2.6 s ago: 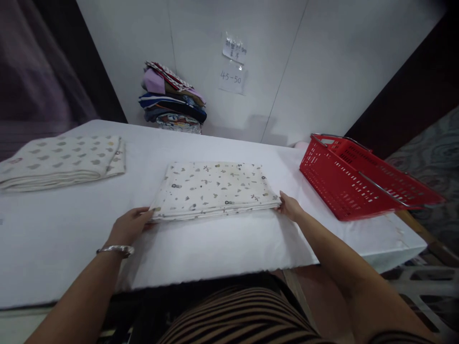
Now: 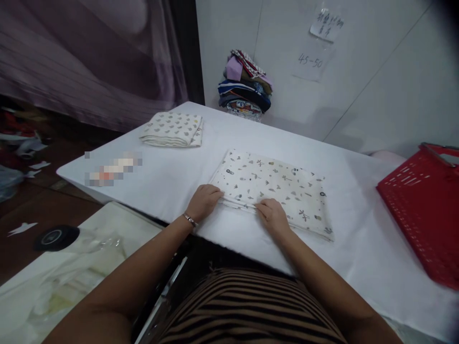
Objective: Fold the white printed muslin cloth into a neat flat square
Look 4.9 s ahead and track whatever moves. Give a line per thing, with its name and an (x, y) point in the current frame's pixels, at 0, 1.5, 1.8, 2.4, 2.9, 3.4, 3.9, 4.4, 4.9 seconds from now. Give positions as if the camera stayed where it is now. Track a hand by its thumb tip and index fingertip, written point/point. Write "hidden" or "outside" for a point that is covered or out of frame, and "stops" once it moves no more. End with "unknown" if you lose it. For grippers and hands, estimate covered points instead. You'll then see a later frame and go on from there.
white printed muslin cloth: (274, 190) (271, 188) (269, 187) (264, 182) (263, 183) (263, 183) (264, 184) (265, 185) (268, 187)
left hand: (219, 197)/(224, 197) (211, 197)/(217, 196) (207, 196)/(212, 195) (249, 208)/(254, 204) (259, 209)/(260, 208) (257, 208)/(261, 208) (253, 211)/(258, 209) (265, 216)/(266, 199) (240, 182)/(234, 170)
right hand: (258, 209)/(253, 208) (257, 212)/(253, 210) (256, 211)/(253, 208) (309, 229)/(303, 220) (321, 233)/(315, 225) (328, 234)/(319, 226) (332, 242)/(321, 229) (272, 230)/(273, 210) (294, 202)/(298, 192)

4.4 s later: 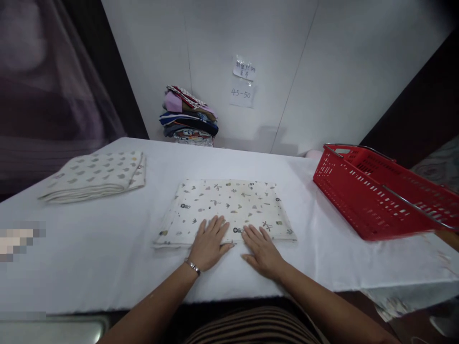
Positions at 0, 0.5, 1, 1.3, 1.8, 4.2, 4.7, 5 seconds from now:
left hand: (234, 244)/(231, 224) (200, 215)/(192, 204) (205, 200)/(197, 191) (200, 194)/(191, 186) (216, 190)/(210, 182) (187, 179)/(185, 186) (184, 174)/(180, 173) (184, 173)/(182, 181)
right hand: (244, 256)/(240, 233) (258, 217)/(260, 205) (256, 203)/(258, 194) (258, 195)/(262, 188) (227, 191)/(229, 182) (269, 181)/(270, 186) (269, 173)/(271, 171) unknown

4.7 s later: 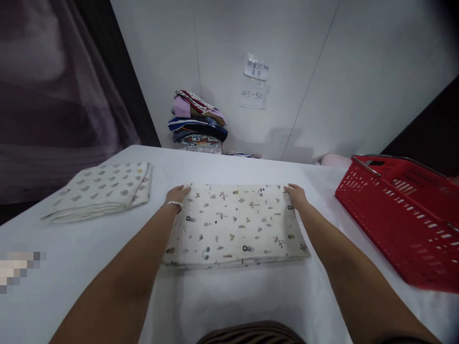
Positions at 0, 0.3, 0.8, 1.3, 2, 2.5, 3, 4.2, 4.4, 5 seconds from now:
white printed muslin cloth: (237, 223) (236, 223) (240, 224) (244, 228) (244, 229) (245, 228) (245, 229) (240, 227) stops
left hand: (191, 189)/(187, 186) (190, 188)/(188, 196) (181, 223)/(180, 230) (183, 250)/(180, 255) (174, 252)/(181, 253) (175, 253)/(181, 247) (175, 252)/(182, 247) (183, 257)/(178, 243) (181, 260)/(177, 247) (181, 257)/(175, 250)

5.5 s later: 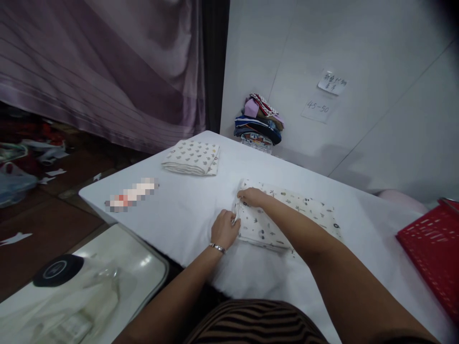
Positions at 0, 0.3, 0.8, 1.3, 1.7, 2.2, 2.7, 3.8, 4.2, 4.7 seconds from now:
left hand: (237, 220)/(235, 220) (241, 221)/(240, 222) (235, 219)/(235, 223) (237, 219)/(236, 227) (235, 220)/(230, 222) (235, 221)/(232, 223) (230, 219)/(228, 219) (229, 229)/(228, 227) (232, 230)/(229, 225) (234, 226)/(229, 231)
right hand: (242, 199)/(239, 198) (243, 198)/(241, 198) (242, 199)/(239, 200) (244, 201)/(241, 203) (240, 200)/(235, 191) (242, 196)/(239, 193) (241, 198)/(238, 193) (234, 234)/(233, 227) (238, 228)/(237, 226) (240, 230)/(238, 229)

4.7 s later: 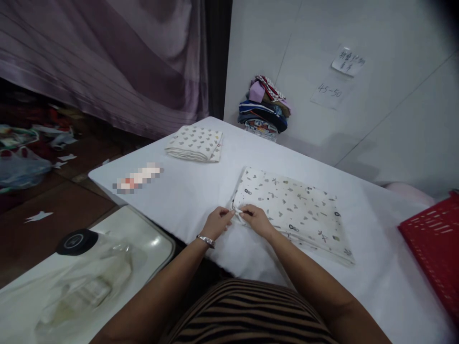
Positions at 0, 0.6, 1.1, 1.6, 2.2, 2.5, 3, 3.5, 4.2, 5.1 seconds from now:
left hand: (235, 211)/(230, 214) (234, 214)/(229, 216) (233, 214)/(230, 217) (227, 213)/(228, 212) (232, 214)/(229, 216) (233, 214)/(230, 212) (235, 212)/(230, 206) (231, 214)/(228, 205) (232, 212)/(226, 205) (220, 204)/(219, 197)
right hand: (241, 214)/(238, 214) (241, 209)/(240, 212) (237, 214)/(235, 217) (239, 211)/(241, 212) (241, 208)/(242, 210) (241, 208)/(242, 210) (242, 207)/(243, 209) (235, 215)/(233, 215) (236, 223)/(230, 217) (302, 244)/(295, 241)

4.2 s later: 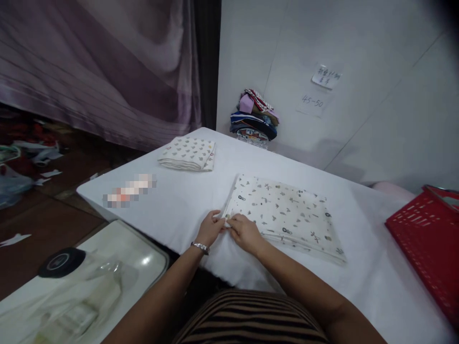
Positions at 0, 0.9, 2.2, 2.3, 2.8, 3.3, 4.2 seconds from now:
white printed muslin cloth: (282, 211) (278, 210) (273, 208) (273, 209) (269, 208) (271, 209) (274, 214)
left hand: (227, 219)/(221, 213) (215, 212)/(213, 205) (271, 247)/(277, 231) (271, 249)/(276, 232) (253, 220)/(250, 206) (250, 197)/(245, 185) (253, 182)/(248, 174)
right hand: (232, 230)/(225, 225) (297, 246)/(290, 244) (310, 259)/(306, 242) (311, 262)/(308, 243) (307, 234)/(312, 222) (302, 209)/(308, 201) (299, 199)/(305, 194)

